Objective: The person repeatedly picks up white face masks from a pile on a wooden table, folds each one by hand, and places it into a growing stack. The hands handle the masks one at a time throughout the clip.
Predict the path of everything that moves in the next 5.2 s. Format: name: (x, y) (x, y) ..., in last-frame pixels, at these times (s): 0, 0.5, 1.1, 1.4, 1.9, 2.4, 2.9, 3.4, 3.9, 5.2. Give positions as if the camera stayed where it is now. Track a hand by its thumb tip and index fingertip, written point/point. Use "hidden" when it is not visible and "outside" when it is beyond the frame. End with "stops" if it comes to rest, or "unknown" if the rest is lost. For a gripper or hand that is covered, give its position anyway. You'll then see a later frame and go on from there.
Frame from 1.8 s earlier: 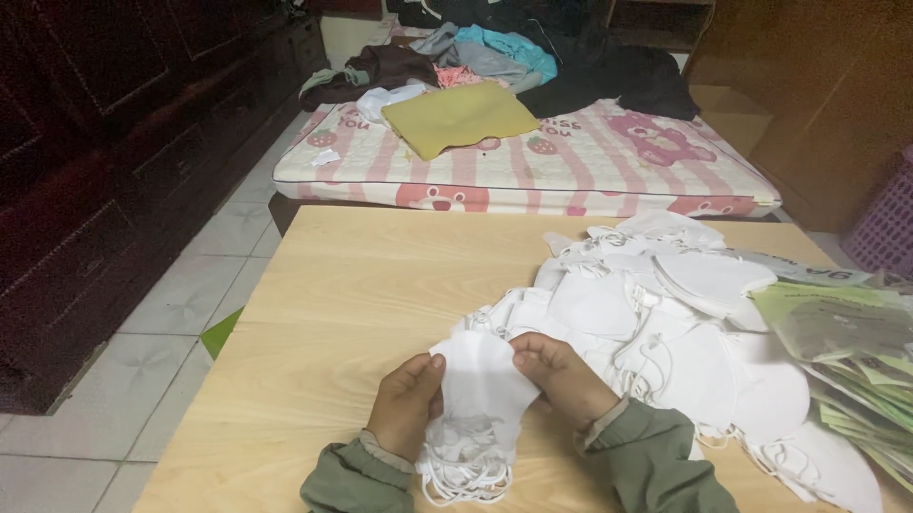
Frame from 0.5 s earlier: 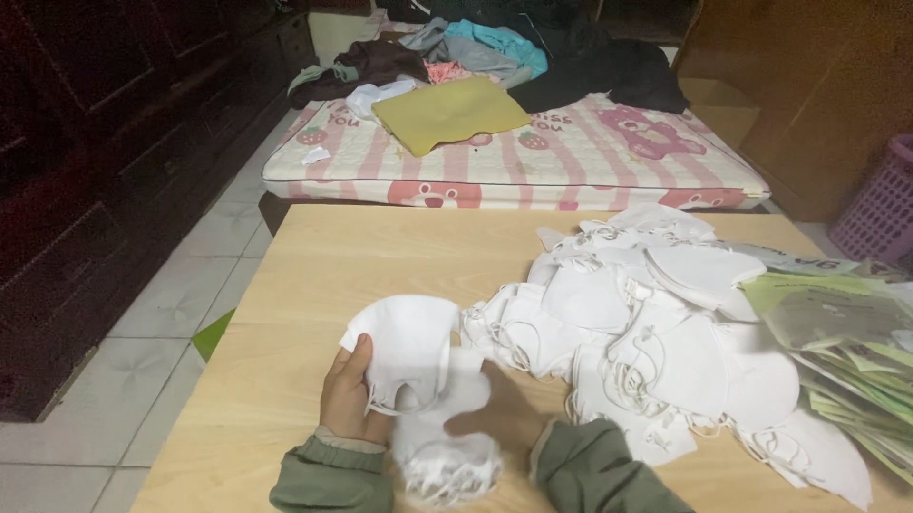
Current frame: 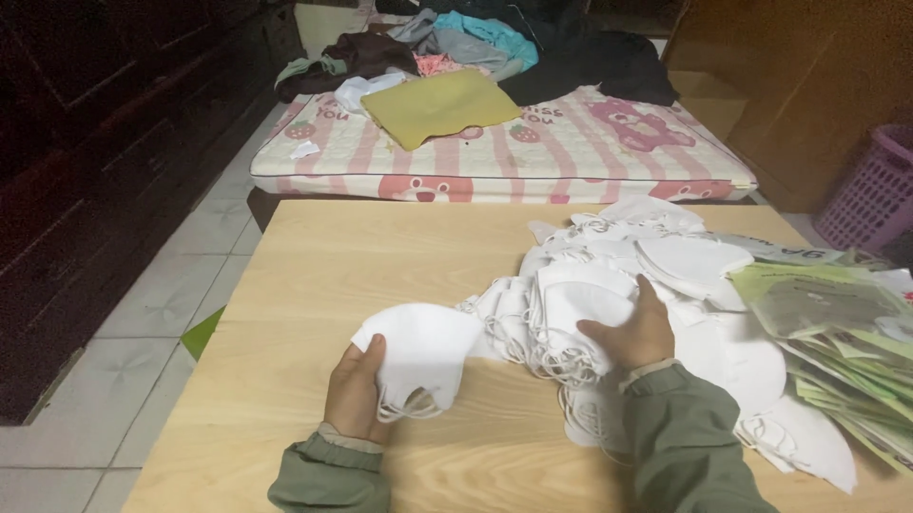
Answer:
stack of white face masks: (418, 351) (439, 368) (446, 384) (446, 391) (432, 383) (430, 384) (447, 397) (437, 398) (435, 394) (443, 401)
white face mask: hidden (577, 317) (465, 376) (456, 382) (438, 372) (434, 376) hidden hidden hidden hidden
white face mask: hidden hidden (579, 313) (579, 313) (579, 313) (576, 325) (478, 389) (449, 385) (447, 383) hidden
white face mask: hidden hidden hidden hidden hidden hidden (571, 317) (571, 317) (564, 323) (453, 389)
left hand: (379, 338)/(388, 323) (410, 351)/(419, 343) (423, 354)/(436, 343) (429, 366)/(436, 355) (409, 360)/(387, 321) (412, 362)/(421, 351) (428, 356)/(439, 358) (415, 364)/(414, 351) stops
right hand: (583, 323)/(643, 278) (592, 312)/(604, 299) (484, 353)/(493, 351) (481, 353)/(488, 344) (572, 328)/(598, 313) (579, 323)/(589, 309) (483, 375)/(488, 362) (570, 334)/(591, 308) (581, 322)/(586, 299) (578, 338)/(599, 320)

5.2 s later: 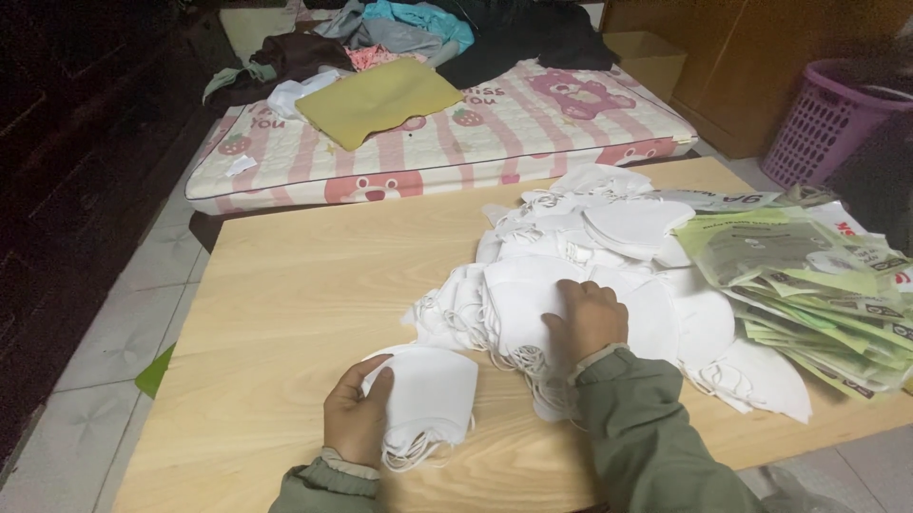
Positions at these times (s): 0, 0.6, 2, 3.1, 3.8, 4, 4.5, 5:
white face mask: (532, 301) (500, 335) (423, 390) hidden hidden hidden hidden hidden
white face mask: hidden hidden (479, 313) (427, 388) hidden hidden hidden hidden
white face mask: hidden hidden hidden (528, 301) (438, 385) (430, 395) stops
white face mask: hidden hidden hidden hidden (529, 297) (529, 297) (529, 297) (491, 325)
left hand: (389, 370)/(390, 359) (380, 371)/(389, 356) (381, 358)/(392, 356) (387, 362)/(393, 356) (380, 352)/(406, 359) (397, 366)/(404, 360) stops
right hand: (547, 318)/(565, 297) (518, 320)/(524, 314) (526, 298)/(532, 287) (559, 295)/(560, 286) (467, 347)/(471, 349) (452, 359)/(456, 356) (540, 312)/(557, 273) (519, 305)/(522, 298)

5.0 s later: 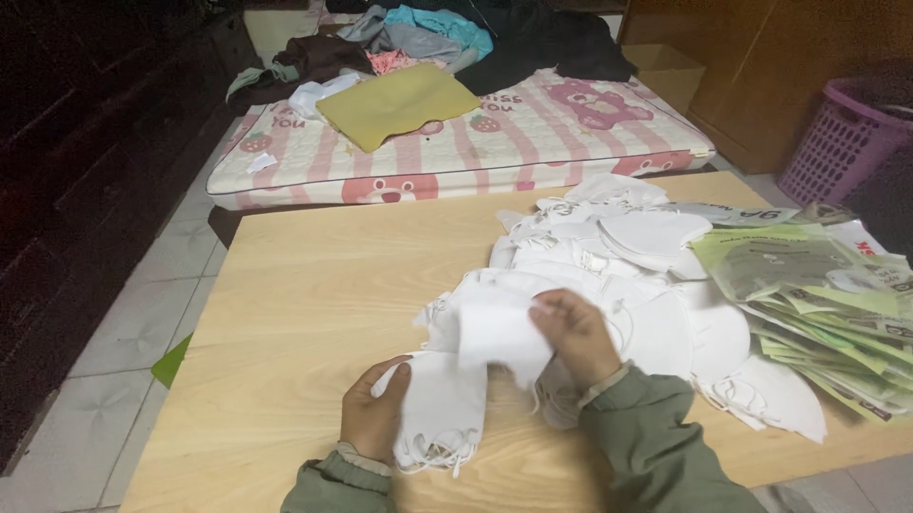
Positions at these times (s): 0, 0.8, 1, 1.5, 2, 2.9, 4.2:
stack of white face masks: (437, 412) (439, 413) (436, 413) (432, 410) (441, 408) (425, 406) (463, 405)
white face mask: (502, 332) (445, 395) (439, 396) hidden hidden hidden hidden
white face mask: hidden (536, 309) (537, 310) (475, 362) (449, 387) (424, 386) hidden
white face mask: hidden hidden hidden (539, 301) (539, 301) (537, 309) (464, 388)
left hand: (406, 365)/(411, 361) (407, 367)/(412, 361) (408, 369)/(410, 363) (403, 366)/(414, 365) (413, 367)/(421, 356) (380, 365)/(354, 337) (425, 377)/(427, 365)
right hand: (531, 313)/(534, 306) (551, 319)/(569, 289) (562, 313)/(566, 295) (507, 334)/(506, 338) (478, 354)/(482, 358) (555, 320)/(572, 293) (538, 347)/(544, 332)

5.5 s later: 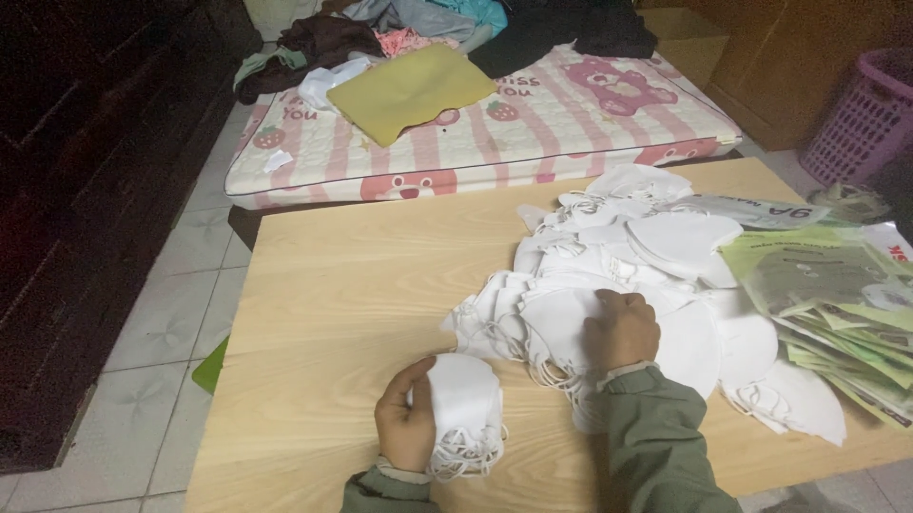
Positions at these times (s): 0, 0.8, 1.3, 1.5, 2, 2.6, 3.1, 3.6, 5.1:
white face mask: (565, 326) (460, 388) (445, 397) (448, 397) (446, 401) hidden hidden hidden hidden
white face mask: hidden (559, 328) (559, 328) (557, 330) (514, 352) (453, 405) (449, 403) hidden hidden
white face mask: hidden hidden hidden hidden hidden (552, 327) (550, 337) (475, 389) (447, 392)
white face mask: hidden hidden hidden hidden hidden hidden hidden (559, 321) (531, 360)
left hand: (419, 378)/(431, 362) (418, 378)/(415, 366) (409, 386)/(405, 365) (413, 389)/(416, 371) (412, 377)/(417, 370) (420, 385)/(424, 377) (420, 387)/(419, 377) (425, 382)/(424, 362) (417, 382)/(411, 366)
right hand: (598, 324)/(600, 292) (490, 377)/(491, 363) (594, 348)/(601, 344) (592, 342)/(597, 324) (554, 344)/(556, 343) (573, 341)/(581, 349) (587, 333)/(584, 330) (520, 359)/(522, 360) (567, 341)/(569, 334)

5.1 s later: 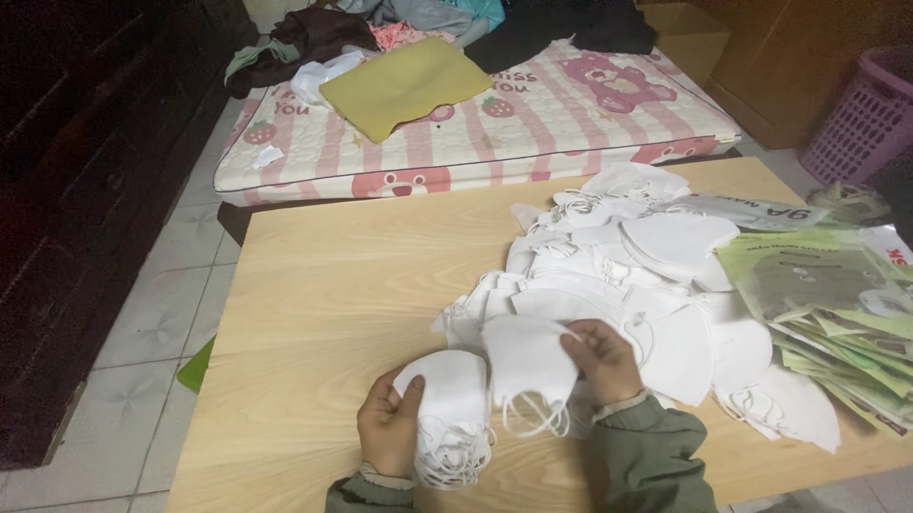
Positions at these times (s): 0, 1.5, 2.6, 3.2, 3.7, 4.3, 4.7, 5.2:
white face mask: (529, 359) (429, 389) hidden hidden hidden hidden hidden hidden
white face mask: hidden (486, 360) (451, 394) (454, 395) (453, 395) (453, 396) hidden hidden
white face mask: hidden hidden (553, 326) (552, 327) (547, 330) (541, 326) (463, 401) (450, 403)
left hand: (416, 380)/(410, 364) (390, 382)/(390, 368) (414, 384)/(408, 356) (423, 387)/(434, 376) (424, 384)/(430, 372) (422, 379)/(428, 372) (425, 381)/(427, 377) (416, 382)/(419, 380)
right hand: (564, 340)/(567, 333) (530, 355)/(527, 349) (589, 338)/(590, 323) (578, 335)/(584, 317) (577, 332)/(584, 309) (589, 317)/(587, 317) (494, 370)/(495, 367) (602, 347)/(615, 314)

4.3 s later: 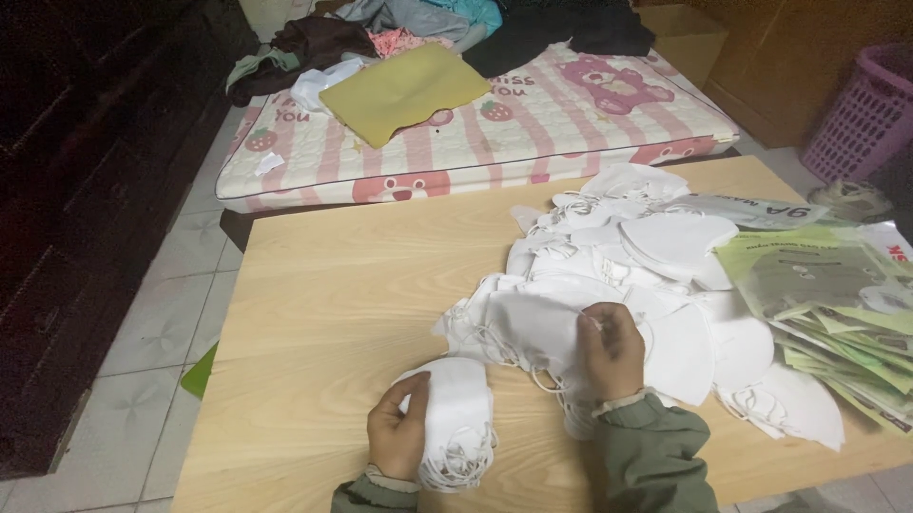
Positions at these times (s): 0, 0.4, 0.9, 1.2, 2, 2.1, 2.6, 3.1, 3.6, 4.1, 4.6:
white face mask: (541, 328) (464, 405) (451, 406) (451, 400) hidden hidden hidden hidden hidden hidden hidden
white face mask: hidden (574, 331) (574, 331) (572, 328) (477, 407) (476, 407) (472, 408) (454, 383) (442, 378) hidden hidden
white face mask: hidden hidden hidden hidden (570, 335) (570, 335) (570, 335) (570, 335) (544, 343) (463, 400) (459, 400)
left hand: (423, 382)/(428, 376) (425, 385)/(427, 381) (417, 386)/(419, 383) (416, 384)/(413, 380) (441, 388)/(450, 374) (435, 386)/(449, 376) (430, 385)/(446, 372) (427, 395)/(434, 375) (422, 392)/(425, 371) (444, 397)/(424, 378) (437, 395)/(436, 372)
right hand: (588, 318)/(587, 318) (494, 373)/(495, 370) (602, 348)/(615, 315) (596, 329)/(613, 302) (486, 394)/(494, 358) (496, 380)/(505, 367) (492, 375)/(494, 382) (578, 335)/(584, 322) (583, 325)/(584, 323) (487, 377)/(486, 375) (595, 329)/(601, 314)

